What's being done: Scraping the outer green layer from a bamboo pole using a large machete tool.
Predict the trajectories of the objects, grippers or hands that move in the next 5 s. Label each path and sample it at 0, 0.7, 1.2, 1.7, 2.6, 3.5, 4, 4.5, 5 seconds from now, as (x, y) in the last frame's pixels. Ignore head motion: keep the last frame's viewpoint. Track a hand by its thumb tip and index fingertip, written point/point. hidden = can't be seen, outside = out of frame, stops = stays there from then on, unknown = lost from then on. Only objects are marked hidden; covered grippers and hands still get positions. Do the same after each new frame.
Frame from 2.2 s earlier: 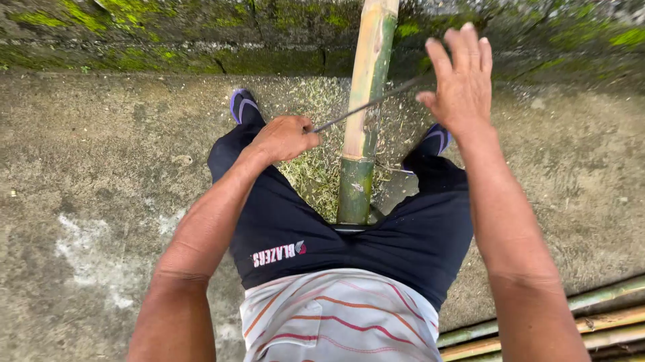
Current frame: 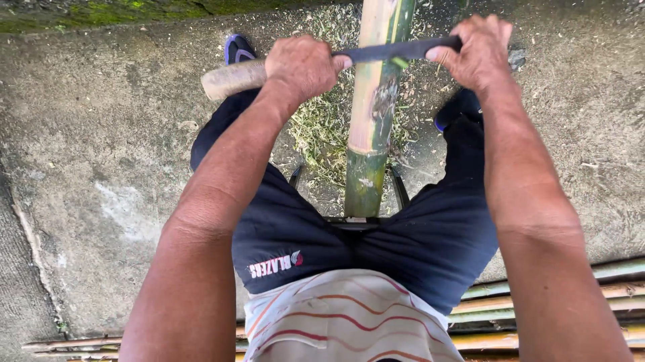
machete with wooden handle: (361, 55) (357, 44) (355, 58) (352, 73) (349, 42) (355, 29) outside outside outside
left hand: (348, 64)/(317, 77) (339, 47)/(314, 60) unknown
right hand: (426, 59)/(445, 53) (422, 48)/(441, 38) outside (416, 79)/(440, 70) (418, 48)/(448, 43) (420, 28)/(447, 16) unknown

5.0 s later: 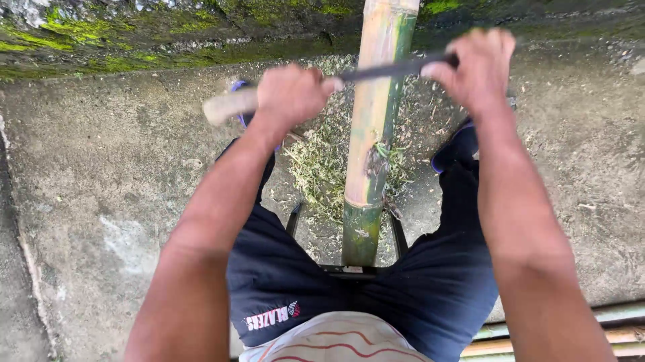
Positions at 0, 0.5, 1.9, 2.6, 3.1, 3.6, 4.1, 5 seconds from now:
machete with wooden handle: (359, 74) (350, 121) (365, 132) (353, 156) (363, 99) (359, 124) (350, 145) (353, 136)
left hand: (342, 85)/(314, 98) (338, 123)/(312, 130) (347, 145)/(319, 148) (338, 162)/(315, 165) (340, 119)/(316, 125) (336, 131)/(315, 132) (336, 152)/(310, 161) (332, 160)/(315, 159)
right hand: (423, 83)/(451, 70) (414, 128)/(442, 115) (419, 130)/(438, 116) (410, 145)/(431, 129) (415, 106)/(444, 87) unknown

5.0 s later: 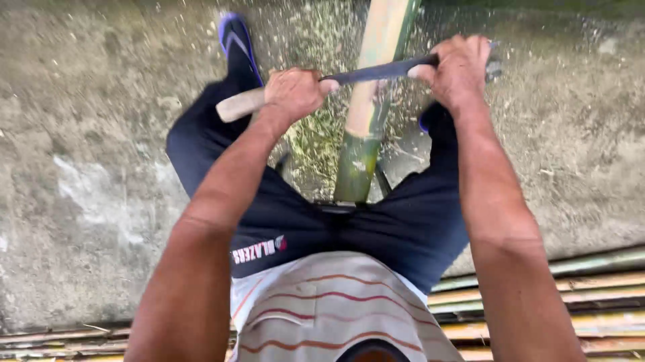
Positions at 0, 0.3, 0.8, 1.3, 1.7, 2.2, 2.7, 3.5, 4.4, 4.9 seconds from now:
machete with wooden handle: (357, 75) (352, 88) (354, 79) (353, 75) (355, 70) (356, 67) (358, 71) (360, 95) (381, 89) (380, 117)
left hand: (337, 95)/(317, 99) (337, 95)/(314, 108) (335, 92)/(315, 98) (337, 85)/(317, 93) (343, 78)/(321, 90) (341, 85)/(319, 91) (342, 85)/(320, 96) (336, 107)/(319, 117) (351, 117)/(338, 121) (352, 133)/(339, 144)
right hand: (409, 80)/(431, 71) (405, 83)/(424, 75) (405, 76)/(425, 61) (405, 65)/(423, 52) (405, 61)/(425, 44) (408, 68)/(426, 56) (409, 73)/(428, 59) (410, 98)/(424, 92) (483, 170)/(528, 160) (499, 193)/(538, 187)

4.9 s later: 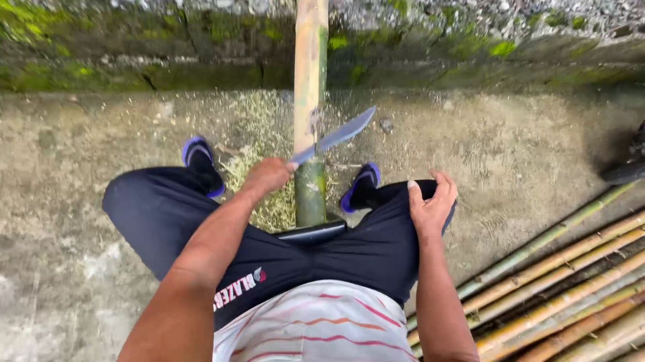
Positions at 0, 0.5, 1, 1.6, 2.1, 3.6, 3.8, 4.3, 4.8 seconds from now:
machete with wooden handle: (315, 149) (313, 143) (318, 158) (327, 152) (314, 123) (298, 127) (298, 120) (294, 129) (290, 122)
left hand: (296, 164)/(287, 177) (296, 161)/(290, 172) (304, 173)/(294, 187) (305, 169)/(295, 176) (286, 150)/(272, 162) (286, 130)/(276, 134) (287, 124)/(274, 131) (285, 131)/(272, 136) (282, 130)/(268, 132)
right hand: (414, 186)/(436, 176) (418, 190)/(439, 179) (400, 186)/(413, 178) (316, 151)/(323, 152) (314, 174)/(319, 176) (337, 127)/(347, 116) (337, 123)/(350, 114) (336, 135)/(348, 130) (334, 129)/(346, 123)

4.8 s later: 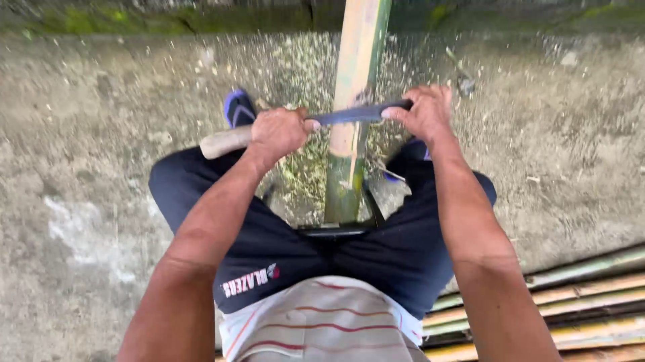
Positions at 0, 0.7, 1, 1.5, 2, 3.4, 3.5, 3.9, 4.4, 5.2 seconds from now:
machete with wooden handle: (331, 119) (334, 137) (334, 141) (335, 145) (331, 155) (339, 143) (333, 164) (341, 117) (346, 107) (330, 149)
left hand: (318, 134)/(304, 130) (321, 142)/(307, 142) (319, 151)/(305, 150) (319, 150)/(310, 142) (320, 150)/(305, 147) (315, 147)/(302, 148) (315, 166)/(303, 166) (318, 130)/(305, 132) (321, 119)/(308, 125) (315, 153)/(305, 149)
right hand: (384, 130)/(401, 121) (384, 142)/(402, 130) (384, 147)/(399, 136) (383, 152)/(403, 141) (382, 150)/(400, 138) (380, 143)/(405, 131) (380, 169)/(403, 156) (383, 117)/(404, 103) (392, 112)/(416, 104) (379, 147)/(399, 135)

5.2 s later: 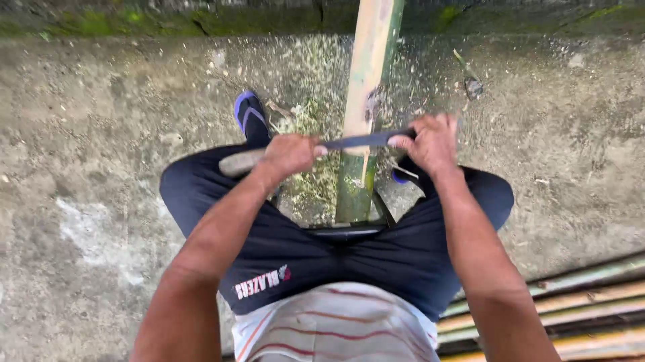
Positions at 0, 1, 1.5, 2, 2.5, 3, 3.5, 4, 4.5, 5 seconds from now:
machete with wooden handle: (343, 143) (342, 150) (350, 135) (346, 155) (351, 156) (349, 156) (334, 140) (332, 142) (338, 151) (336, 170)
left hand: (328, 146)/(318, 143) (330, 148)/(317, 146) (330, 147)/(316, 146) (332, 160)/(321, 158) (333, 164)/(322, 160) (331, 163)/(317, 160) (317, 151)/(308, 147) (319, 150)/(303, 148) (325, 149)/(313, 145) (318, 172)/(311, 165)
right hand: (392, 141)/(411, 130) (388, 147)/(407, 136) (392, 130)/(411, 121) (398, 159)/(416, 144) (529, 166)/(552, 160) (404, 150)/(422, 119) (390, 158)/(402, 151) (386, 154)/(400, 148) (391, 146)/(404, 137) (392, 166)/(403, 155)

